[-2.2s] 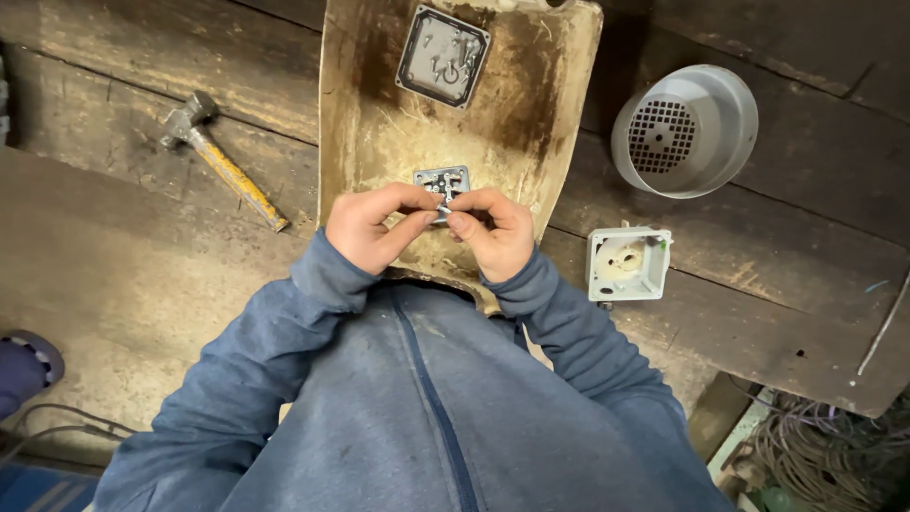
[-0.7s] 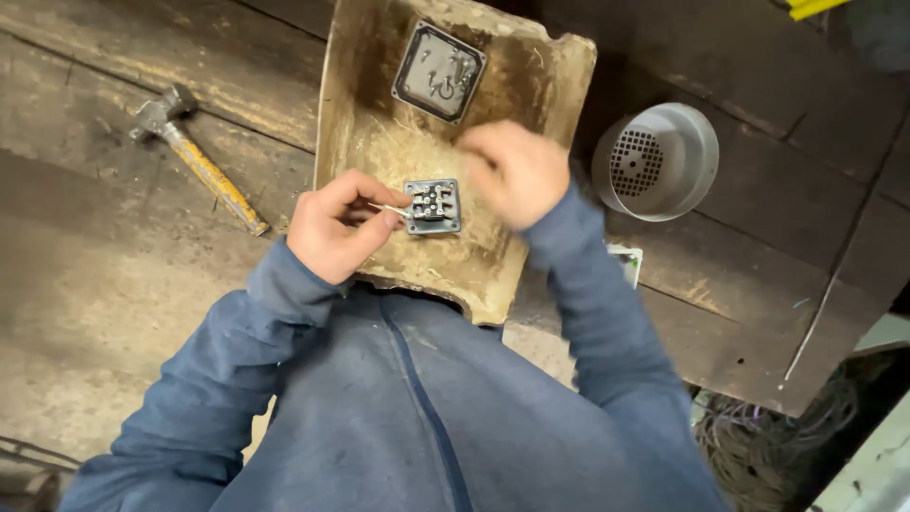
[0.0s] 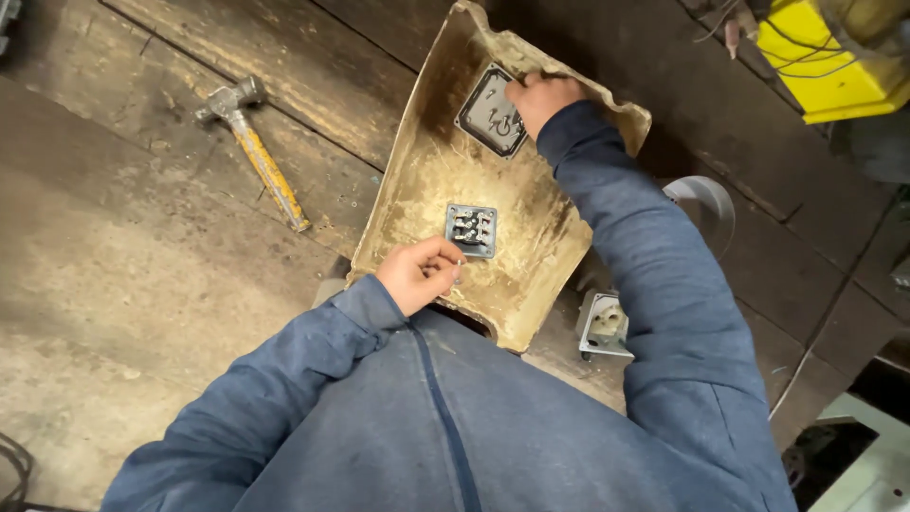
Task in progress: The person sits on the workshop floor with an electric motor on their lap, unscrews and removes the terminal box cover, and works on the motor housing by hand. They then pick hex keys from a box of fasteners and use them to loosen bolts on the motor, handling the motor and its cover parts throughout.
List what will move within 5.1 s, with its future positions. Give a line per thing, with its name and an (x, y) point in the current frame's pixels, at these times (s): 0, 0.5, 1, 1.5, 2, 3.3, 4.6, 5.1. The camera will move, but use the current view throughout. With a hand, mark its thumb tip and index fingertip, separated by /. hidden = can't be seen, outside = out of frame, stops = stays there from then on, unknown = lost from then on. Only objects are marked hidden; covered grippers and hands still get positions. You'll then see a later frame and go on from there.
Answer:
small silver bolt: (458, 269) (459, 259) (429, 270) (260, 290) (83, 274) outside outside outside
left hand: (455, 272)/(459, 264) (456, 269)/(459, 258) (420, 276)/(435, 263) (250, 283)/(265, 281) (70, 266)/(82, 255) outside outside outside
right hand: (527, 96)/(520, 91) (520, 93)/(517, 88) (524, 167)/(526, 157) (363, 251)/(365, 238) outside outside outside outside

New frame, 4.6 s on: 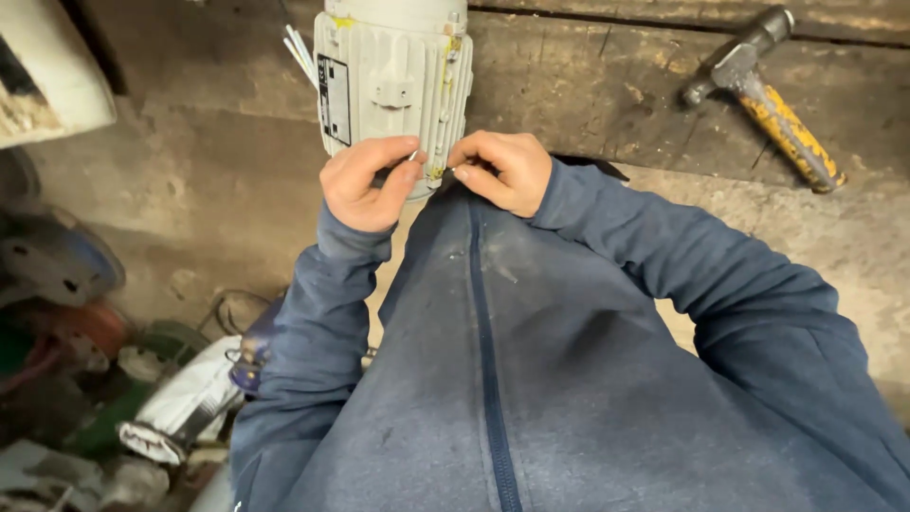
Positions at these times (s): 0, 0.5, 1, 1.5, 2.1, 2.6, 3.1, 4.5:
small silver bolt: (414, 154) (424, 165) (426, 163) (406, 163) (541, 174) (499, 223) (484, 214) hidden
light grey finned electric motor: (394, 85) (394, 85) (394, 85) (394, 85) (400, 63) (406, 55) (403, 67) (404, 79)
left hand: (413, 158)/(413, 143) (410, 172)/(406, 157) (407, 173)/(408, 158) (403, 166)/(396, 134) (441, 184)/(450, 163) (432, 204)/(451, 179) (438, 210)/(444, 189) (410, 219)/(422, 173)
right hand: (461, 171)/(456, 158) (447, 171)/(447, 157) (449, 165)/(452, 152) (420, 169)/(414, 138) (565, 167)/(554, 159) (489, 234)/(499, 203) (488, 231)/(489, 223) (427, 192)/(440, 190)

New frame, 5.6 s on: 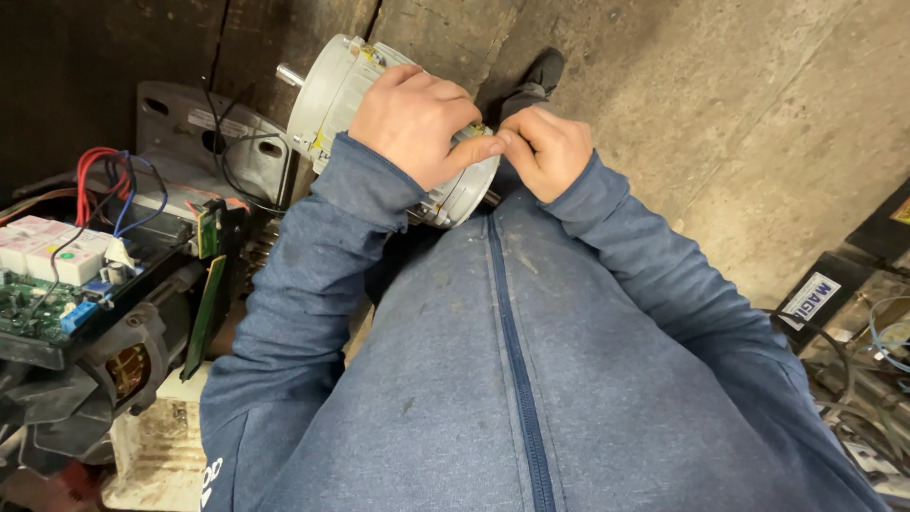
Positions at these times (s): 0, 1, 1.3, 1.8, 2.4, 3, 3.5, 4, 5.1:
left hand: (500, 150)/(465, 123) (497, 140)/(477, 101) (484, 127)/(473, 101) (483, 129)/(473, 106) (483, 128)/(471, 106) (479, 124)/(468, 111) stops
right hand: (500, 138)/(505, 135) (502, 136)/(507, 133) (504, 130)/(506, 132) (499, 132)/(501, 124) (512, 121)/(502, 111) (509, 125)/(499, 110) (506, 124)/(499, 90) (515, 118)/(506, 95) (496, 145)/(500, 133)

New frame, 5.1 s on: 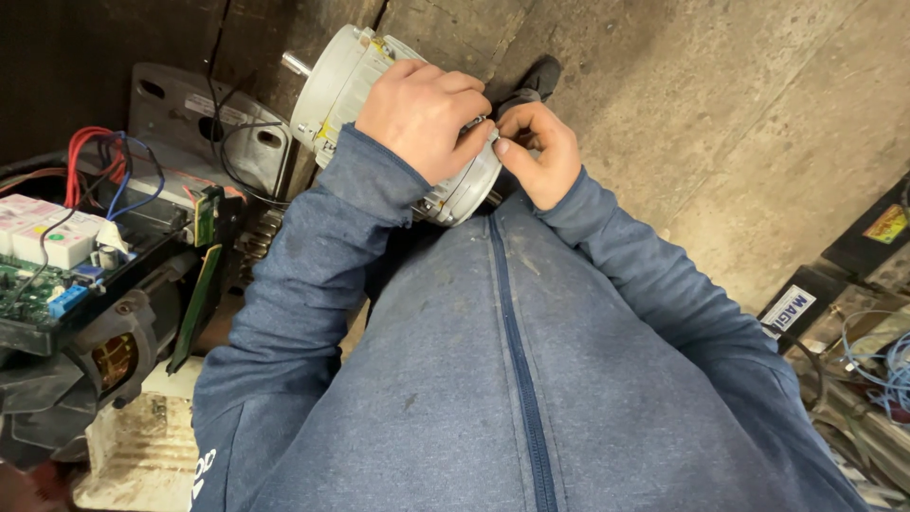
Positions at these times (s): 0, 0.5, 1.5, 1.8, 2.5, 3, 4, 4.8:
light grey finned electric motor: (397, 125) (396, 126) (399, 125) (398, 126) (400, 126) (406, 125) outside outside
left hand: (485, 126)/(476, 113) (485, 126)/(474, 113) (487, 126)/(481, 112) (487, 126)/(479, 112) (490, 124)/(483, 111) (445, 155)/(441, 122) outside (564, 143)/(554, 130)
right hand: (501, 146)/(506, 135) (502, 138)/(506, 132) (503, 144)/(510, 138) (505, 141)/(509, 135) (504, 141)/(510, 136) (492, 190)/(504, 117) (588, 18)/outside (580, 32)/(553, 2)

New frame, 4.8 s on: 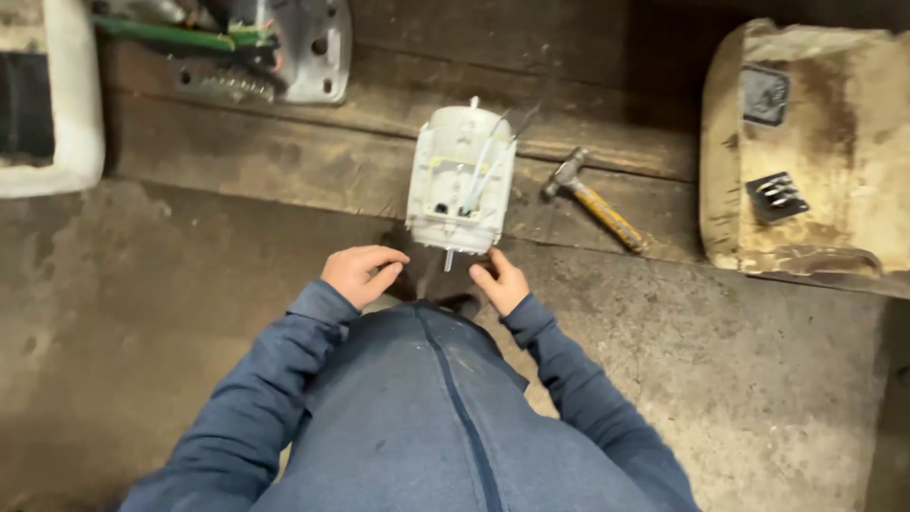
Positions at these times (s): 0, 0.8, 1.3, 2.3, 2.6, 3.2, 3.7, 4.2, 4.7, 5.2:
left hand: (400, 266)/(406, 259) (298, 332)/(304, 324) (122, 380)/(127, 376) (18, 243)/(16, 234) outside outside outside outside outside outside
right hand: (474, 267)/(484, 247) (366, 312)/(370, 303) (149, 340)/(161, 323) outside outside outside outside outside outside outside

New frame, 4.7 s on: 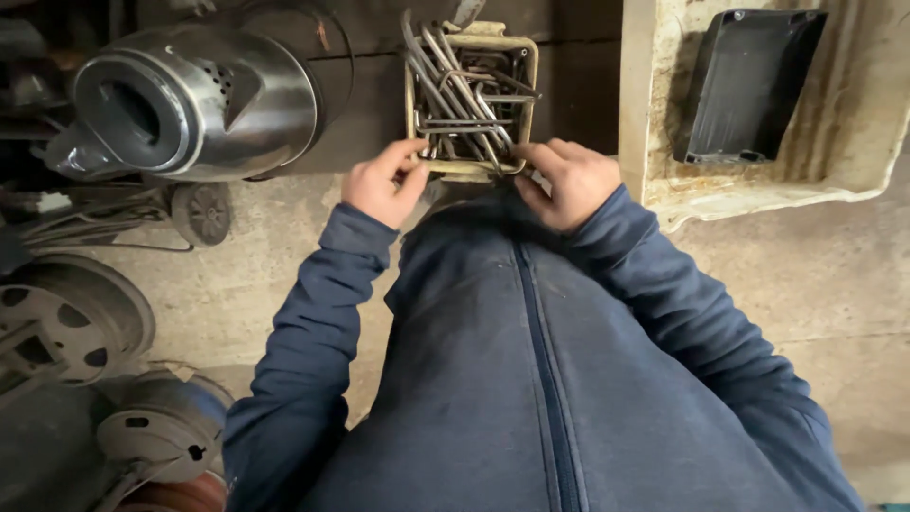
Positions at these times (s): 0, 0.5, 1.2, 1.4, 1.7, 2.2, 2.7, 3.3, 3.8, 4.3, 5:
small beige plastic box of hex keys: (471, 105) (471, 104) (473, 104) (474, 103) (480, 108) (478, 107) (481, 159) (638, 336) (773, 331) outside outside
left hand: (424, 165)/(422, 142) (438, 187)/(440, 176) (393, 139)/(371, 159) (399, 140)/(372, 160) (388, 126)/(385, 133) (422, 119)/(404, 133) (444, 181)/(427, 181) (628, 344)/(602, 334) (813, 328)/(783, 315) outside outside
right hand: (519, 180)/(517, 152) (478, 183)/(482, 160) (448, 195)/(454, 162) (445, 192)/(451, 162) (518, 141)/(546, 154) (510, 121)/(524, 120) (532, 191)/(538, 196) (701, 405)/(687, 395) (810, 381)/(786, 386) outside outside

